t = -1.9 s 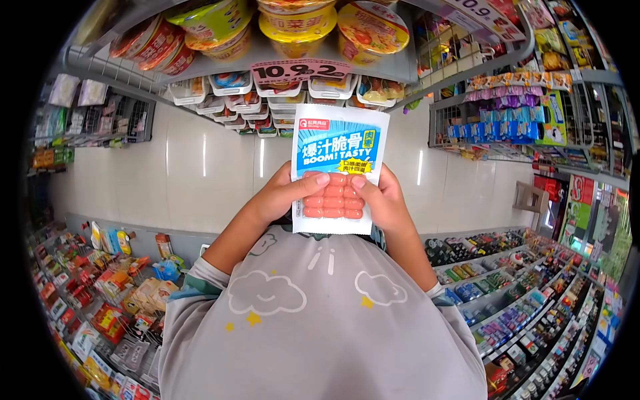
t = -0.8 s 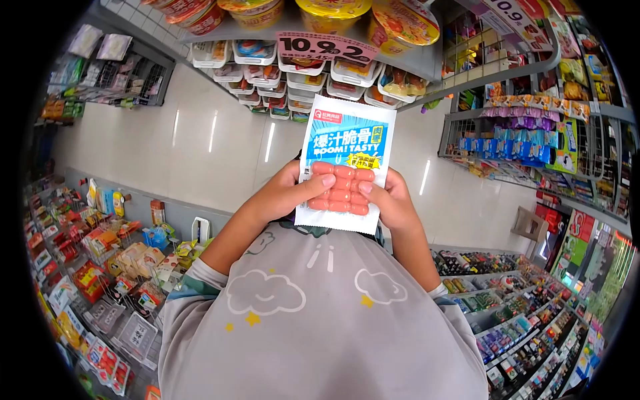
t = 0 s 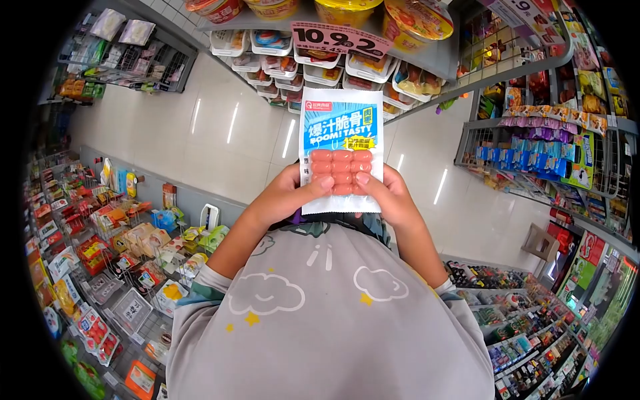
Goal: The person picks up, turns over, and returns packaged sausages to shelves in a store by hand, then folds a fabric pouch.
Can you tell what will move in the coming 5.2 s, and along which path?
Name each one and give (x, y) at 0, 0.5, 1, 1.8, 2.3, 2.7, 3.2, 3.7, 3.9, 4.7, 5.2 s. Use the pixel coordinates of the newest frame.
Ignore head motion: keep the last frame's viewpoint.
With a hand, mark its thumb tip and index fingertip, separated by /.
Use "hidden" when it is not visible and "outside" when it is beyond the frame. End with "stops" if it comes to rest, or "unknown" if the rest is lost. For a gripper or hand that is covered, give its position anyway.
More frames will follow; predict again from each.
blue and white sausage packet: (341, 151) (368, 152) (377, 151) (374, 134) (388, 133) (397, 141) (392, 156) (367, 153) (364, 149) (360, 92) (349, 81)
purple and gray fabric pouch: (296, 217) (313, 211) (335, 208) (346, 198) (358, 196) (368, 200) (367, 204) (354, 205) (349, 200) (275, 176) (254, 198)
left hand: (325, 175)/(336, 169) (352, 172)/(358, 172) (371, 180)/(374, 170) (375, 158)/(370, 148) (383, 159)/(380, 149) (394, 167)/(395, 155) (390, 171)/(384, 164) (369, 159)/(362, 156) (363, 150)/(359, 150) (265, 140)/(276, 136) (231, 176)/(237, 167)
right hand: (358, 176)/(345, 170) (381, 181)/(367, 170) (385, 181)/(372, 172) (381, 171)/(371, 159) (402, 165)/(388, 152) (404, 158)/(391, 150) (400, 178)/(387, 171) (387, 189)/(379, 178) (385, 179)/(376, 171) (364, 101)/(366, 106) (349, 88)/(347, 92)

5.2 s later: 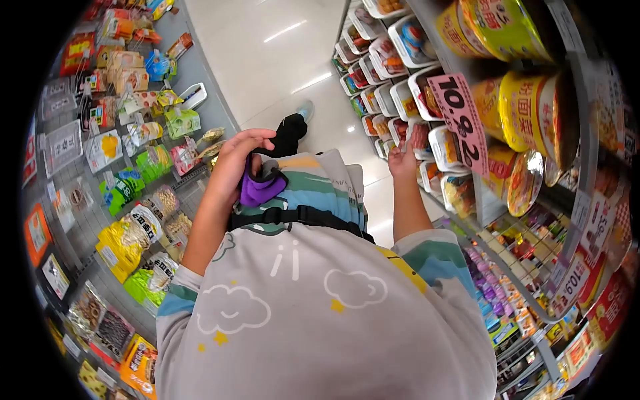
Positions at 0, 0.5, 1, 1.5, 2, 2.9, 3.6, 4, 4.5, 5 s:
purple and gray fabric pouch: (262, 185) (265, 176) (278, 164) (274, 162) (276, 164) hidden (274, 174) (272, 173) (274, 174) (314, 165)
left hand: (258, 140)/(272, 135) (267, 128)/(279, 124) (292, 118)/(302, 118) (284, 113)/(294, 113) (284, 116)/(294, 115) unknown
right hand: (411, 140)/(406, 141) (412, 153)/(411, 155) (416, 146)/(413, 148) (424, 141)/(420, 143) (421, 151)/(419, 147) (433, 152)/(429, 148) (415, 152)/(428, 152) (410, 153)/(426, 149) (397, 160)/(419, 151) (361, 154)/(358, 150)

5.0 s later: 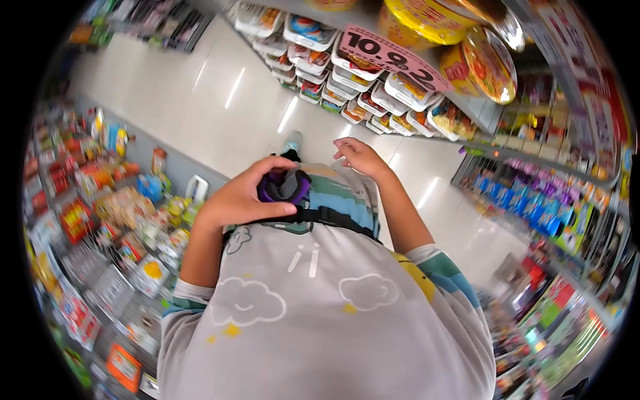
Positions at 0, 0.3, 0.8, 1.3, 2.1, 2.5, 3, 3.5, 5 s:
yellow and white corn sausage packet: hidden hidden hidden hidden hidden (400, 99) (306, 115) (245, 111) (220, 124)
purple and gray fabric pouch: (283, 187) (287, 158) (314, 129) (190, 170) (206, 181) (207, 162) (235, 106) (202, 100) (185, 113)
left hand: (293, 207)/(296, 171) (291, 155)/(298, 145) (304, 88)/(323, 91) (198, 155)/(205, 155) (200, 178)/(207, 175) (217, 145)/(221, 146) (272, 131)/(286, 132) (223, 133)/(252, 122) (198, 130)/(219, 140)
right hand: (339, 146)/(337, 144) (314, 158)/(310, 141) (349, 175)/(341, 171) (406, 100)/(402, 94) (410, 91)/(404, 92) (402, 122)/(398, 122) (320, 155)/(324, 150) (286, 140)/(275, 141) (213, 146)/(222, 135)

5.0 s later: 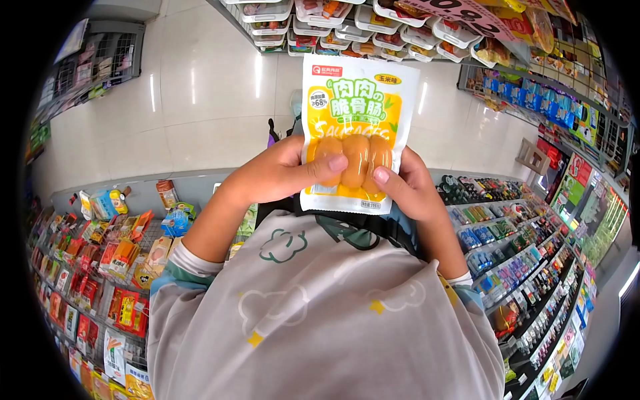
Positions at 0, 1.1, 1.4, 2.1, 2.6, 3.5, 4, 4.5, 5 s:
yellow and white corn sausage packet: (356, 135) (391, 146) (408, 149) (518, 143) (533, 164) (464, 130) (406, 115) (377, 108) (364, 102)
purple and gray fabric pouch: (274, 138) (315, 137) (350, 177) (496, 154) (520, 142) (414, 121) (355, 178) (311, 96) (299, 91)
left hand: (338, 157)/(349, 154) (390, 176)/(388, 167) (396, 140)/(390, 152) (519, 178)/(510, 159) (523, 181)/(527, 157) (477, 122)/(474, 128) (396, 94)/(417, 108) (362, 88)/(396, 105) (351, 82)/(387, 104)
right hand: (373, 169)/(360, 148) (395, 173)/(384, 151) (412, 172)/(400, 150) (525, 164)/(512, 152) (536, 188)/(537, 163) (499, 113)/(455, 119) (443, 101)/(403, 121) (424, 96)/(368, 109) (414, 95)/(356, 111)

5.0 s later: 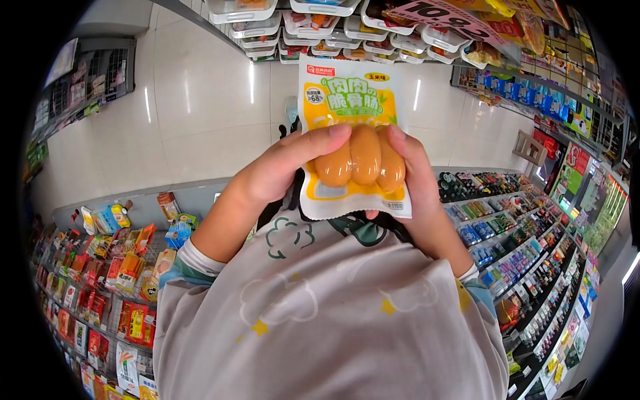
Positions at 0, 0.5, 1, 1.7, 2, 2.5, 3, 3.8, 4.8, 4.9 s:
yellow and white corn sausage packet: (352, 137) (387, 105) (316, 113) (294, 122) (304, 132) (327, 150) (378, 178) (506, 172) (506, 188) (504, 194)
purple and gray fabric pouch: (291, 131) (247, 127) (281, 195) (246, 173) (230, 163) hidden hidden (496, 215) (492, 236) (492, 239)
left hand: (339, 124)/(374, 134) (351, 151)/(340, 102) (304, 138)/(317, 139) (287, 165)/(308, 143) (299, 183)/(317, 169) (318, 145)/(325, 131) (374, 162)/(380, 149) (506, 177)/(505, 169) (499, 218)/(490, 195) (496, 221)/(491, 197)
right hand: (399, 128)/(346, 144) (374, 135)/(375, 149) (359, 141)/(369, 142) (319, 164)/(304, 148) (313, 170)/(309, 137) (342, 177)/(333, 153) (403, 168)/(396, 142) (524, 177)/(507, 168) (502, 215)/(511, 211) (500, 222)/(509, 219)

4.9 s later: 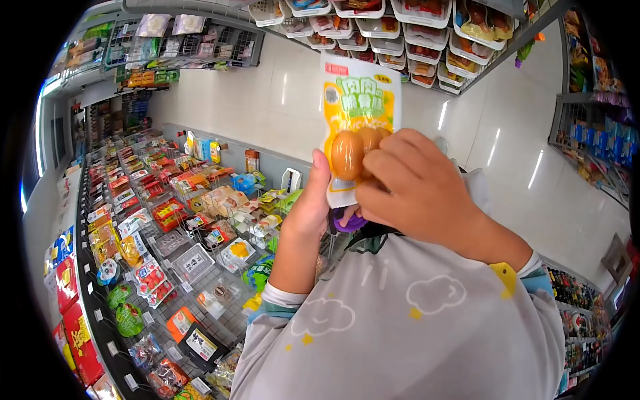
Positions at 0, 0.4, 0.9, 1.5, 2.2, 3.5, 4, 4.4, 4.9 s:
yellow and white corn sausage packet: (360, 125) (369, 149) (408, 169) (345, 152) (335, 125) (412, 129) (410, 150) (412, 159) (417, 130)
purple and gray fabric pouch: (349, 219) (358, 232) (375, 245) (415, 203) (407, 214) (433, 182) (442, 170) (457, 147) (465, 119)
left hand: (307, 148)/(364, 143) (352, 190)/(377, 170) (392, 209)/(407, 182) (343, 197)/(348, 159) (343, 167)/(334, 133) (384, 150)/(415, 142) (373, 143)/(415, 135) (410, 164)/(414, 152) (425, 154)/(422, 133)
right hand: (377, 197)/(384, 188) (405, 166)/(428, 157) (427, 207)/(410, 186) (405, 252)/(396, 188) (415, 206)/(425, 197) (418, 207)/(423, 189) (448, 173)/(453, 151) (459, 159)/(465, 138) (474, 124)/(472, 107)

